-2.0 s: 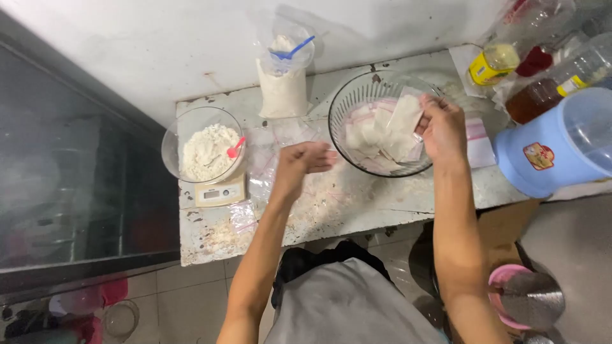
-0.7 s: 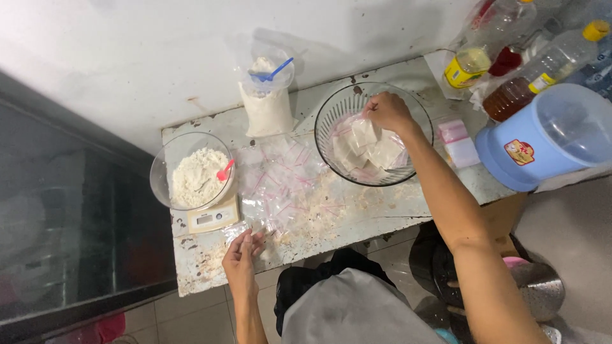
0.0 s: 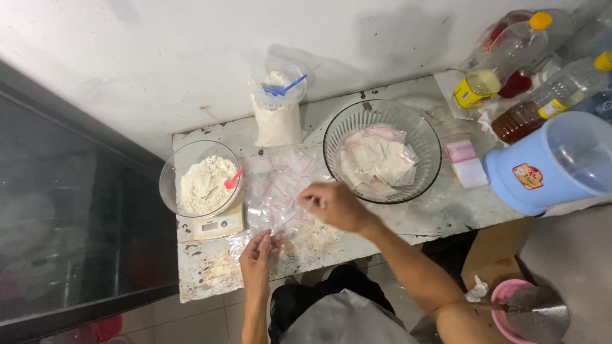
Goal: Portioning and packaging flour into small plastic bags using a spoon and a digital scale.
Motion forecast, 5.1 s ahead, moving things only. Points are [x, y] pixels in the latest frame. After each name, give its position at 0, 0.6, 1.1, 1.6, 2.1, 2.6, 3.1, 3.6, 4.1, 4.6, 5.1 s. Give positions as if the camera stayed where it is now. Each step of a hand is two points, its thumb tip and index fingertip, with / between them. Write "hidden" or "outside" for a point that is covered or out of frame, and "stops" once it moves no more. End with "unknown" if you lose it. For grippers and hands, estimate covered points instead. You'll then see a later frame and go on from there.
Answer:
small empty clear zip bag: [252, 235] [236, 243] [222, 254] [225, 253] stops
small clear zip bag with pink seal: hidden hidden hidden hidden hidden [263, 222] [275, 207] [270, 191] [274, 203] stops
left hand: [268, 238]/[272, 232] [233, 260]/[241, 255] [219, 269]/[225, 262] [232, 258]/[229, 250] [241, 255]/[233, 259] [259, 226]/[259, 226] [259, 202]/[261, 202] [272, 201]/[271, 199] [283, 211]/[278, 203] [281, 208]/[278, 202] [271, 205]/[274, 203]
right hand: [301, 202]/[298, 203] [261, 234]/[261, 236] [228, 184]/[226, 182] [268, 215]/[263, 213] [248, 254]/[241, 240] [267, 210]/[261, 208] [287, 201]/[286, 199] [288, 199]/[287, 201] [276, 202]/[278, 203] stops

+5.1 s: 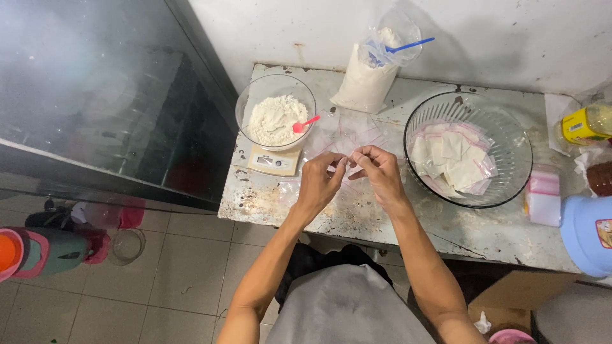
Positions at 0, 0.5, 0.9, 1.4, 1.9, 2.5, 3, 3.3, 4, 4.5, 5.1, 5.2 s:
small red plastic spoon: [304, 124] [304, 124] [304, 124] [304, 124] [304, 124] [304, 124] [304, 124] [304, 124] [300, 125] [300, 121] [290, 116] [292, 110]
small clear zip bag with pink seal: [347, 159] [351, 160] [350, 158] [347, 157] [345, 160] [353, 158] [353, 159] [337, 161] [260, 164] [209, 156] [212, 147] [221, 135]
left hand: [346, 160]/[347, 159] [348, 164]/[350, 160] [347, 160]/[345, 160] [346, 159]/[344, 161] [336, 156]/[334, 158] [354, 166]/[355, 141] [357, 166]/[356, 143] [342, 165]/[340, 149] [274, 159]/[262, 143] [227, 157]/[208, 141] [230, 144]/[213, 126] [239, 136]/[222, 117]
right hand: [353, 154]/[351, 157] [353, 159]/[351, 160] [356, 155]/[356, 156] [350, 152]/[348, 150] [353, 154]/[356, 154] [358, 155]/[359, 148] [357, 161]/[352, 151] [340, 163]/[339, 153] [298, 123]/[295, 117] [303, 116]/[302, 118] [284, 118]/[282, 117] [287, 111]/[285, 111]

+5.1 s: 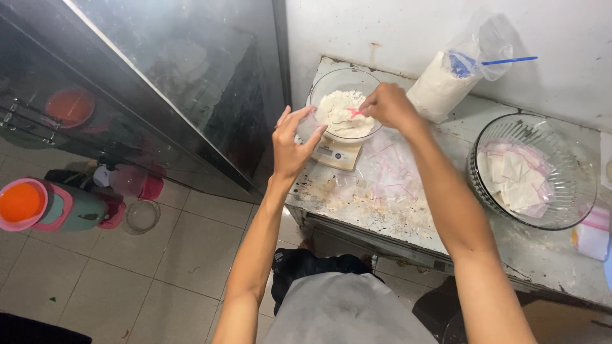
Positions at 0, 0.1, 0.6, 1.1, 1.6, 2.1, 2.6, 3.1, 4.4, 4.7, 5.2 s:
small red plastic spoon: [358, 112] [365, 106] [393, 91] [384, 77] [336, 121] [358, 104] [374, 86] [376, 80] [362, 119] stops
small clear zip bag with pink seal: [308, 127] [318, 117] [367, 104] [336, 96] [303, 90] [317, 95] [347, 99] [328, 93] [472, 134] [496, 145] [525, 167]
left hand: [327, 127]/[314, 107] [335, 120]/[323, 99] [381, 107]/[372, 87] [352, 96]/[340, 76] [317, 92]/[302, 73] [331, 99]/[317, 78] [361, 103]/[350, 82] [342, 98]/[329, 76] [469, 123]/[470, 120] [491, 130]/[493, 133] [527, 162]/[525, 161]
right hand: [365, 112]/[362, 111] [375, 105]/[371, 105] [407, 88]/[399, 91] [399, 78]/[395, 80] [347, 120]/[342, 120] [372, 105]/[364, 98] [385, 85]/[382, 84] [388, 80]/[387, 82] [497, 132]/[495, 130] [512, 143]/[513, 143] [537, 164]/[535, 168]

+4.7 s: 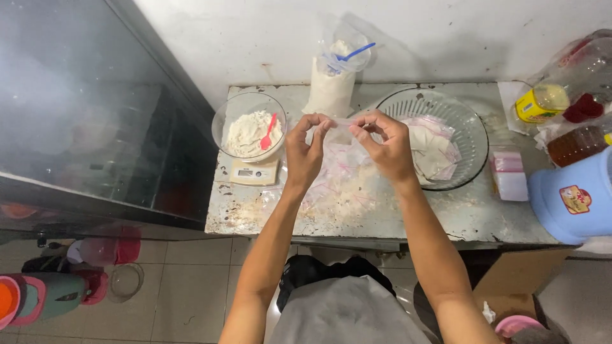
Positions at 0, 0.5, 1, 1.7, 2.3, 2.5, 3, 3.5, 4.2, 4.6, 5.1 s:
small clear zip bag with pink seal: [338, 132] [363, 145] [373, 153] [354, 144] [326, 115] [326, 111] [337, 108] [336, 110] [329, 114] stops
left hand: [328, 120]/[333, 122] [361, 141]/[360, 140] [367, 160]/[367, 153] [364, 157]/[361, 150] [326, 133]/[329, 124] [320, 127]/[325, 115] [321, 128]/[319, 115] [325, 128]/[321, 119] [319, 130]/[314, 123] [317, 130]/[312, 121] [337, 128]/[334, 124]
right hand: [350, 127]/[352, 126] [371, 139]/[372, 143] [389, 134]/[387, 139] [365, 125]/[363, 132] [319, 129]/[320, 129] [318, 125]/[318, 126] [324, 121]/[323, 120] [333, 121]/[330, 120] [333, 118]/[330, 116] [336, 115]/[332, 113] [338, 114]/[339, 108]

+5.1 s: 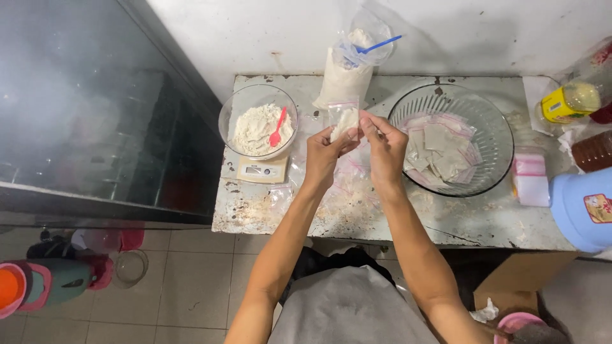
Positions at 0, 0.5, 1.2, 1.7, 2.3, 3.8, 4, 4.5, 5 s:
small clear zip bag with pink seal: [345, 119] [345, 121] [354, 118] [355, 119] [361, 120] [349, 121] [355, 123] [350, 125] [362, 134]
left hand: [356, 130]/[352, 125] [363, 134]/[360, 129] [368, 129]/[366, 123] [364, 127]/[363, 120] [363, 127]/[365, 119] [342, 126]/[345, 118] [351, 125]/[354, 117] [345, 127]/[349, 121] [356, 127]/[362, 124]
right hand: [359, 117]/[361, 110] [357, 139]/[354, 138] [360, 139]/[355, 140] [363, 140]/[358, 141] [366, 140]/[362, 142] [360, 139]/[357, 139] [350, 125]/[352, 113] [354, 117]/[353, 112] [374, 119]/[371, 117]

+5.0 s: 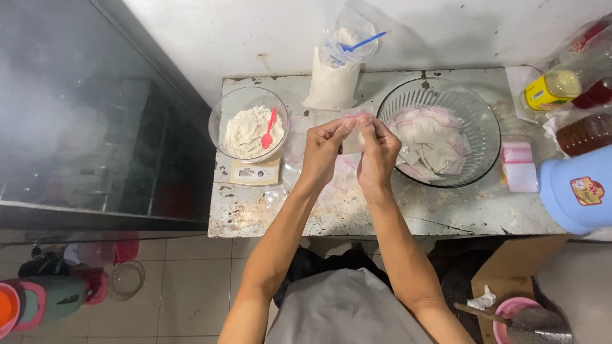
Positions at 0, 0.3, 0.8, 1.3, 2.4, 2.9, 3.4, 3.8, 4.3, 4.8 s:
small clear zip bag with pink seal: [354, 132] [350, 133] [343, 136] [354, 140] [361, 142] [362, 148] [358, 145] [359, 135] [397, 127] [437, 153]
left hand: [348, 125]/[353, 122] [338, 125]/[348, 125] [331, 128]/[344, 130] [349, 140]/[355, 135] [353, 138]/[363, 137] [354, 141]/[366, 138] [350, 139]/[360, 138] [345, 133]/[354, 136] [404, 113]/[407, 113] [446, 151]/[445, 138]
right hand: [365, 116]/[361, 114] [354, 129]/[359, 119] [350, 146]/[354, 140] [362, 155]/[360, 155] [366, 153]/[365, 154] [369, 159]/[367, 159] [366, 159]/[365, 156] [333, 163]/[348, 139] [455, 176]/[448, 169] [546, 200]/[534, 189]

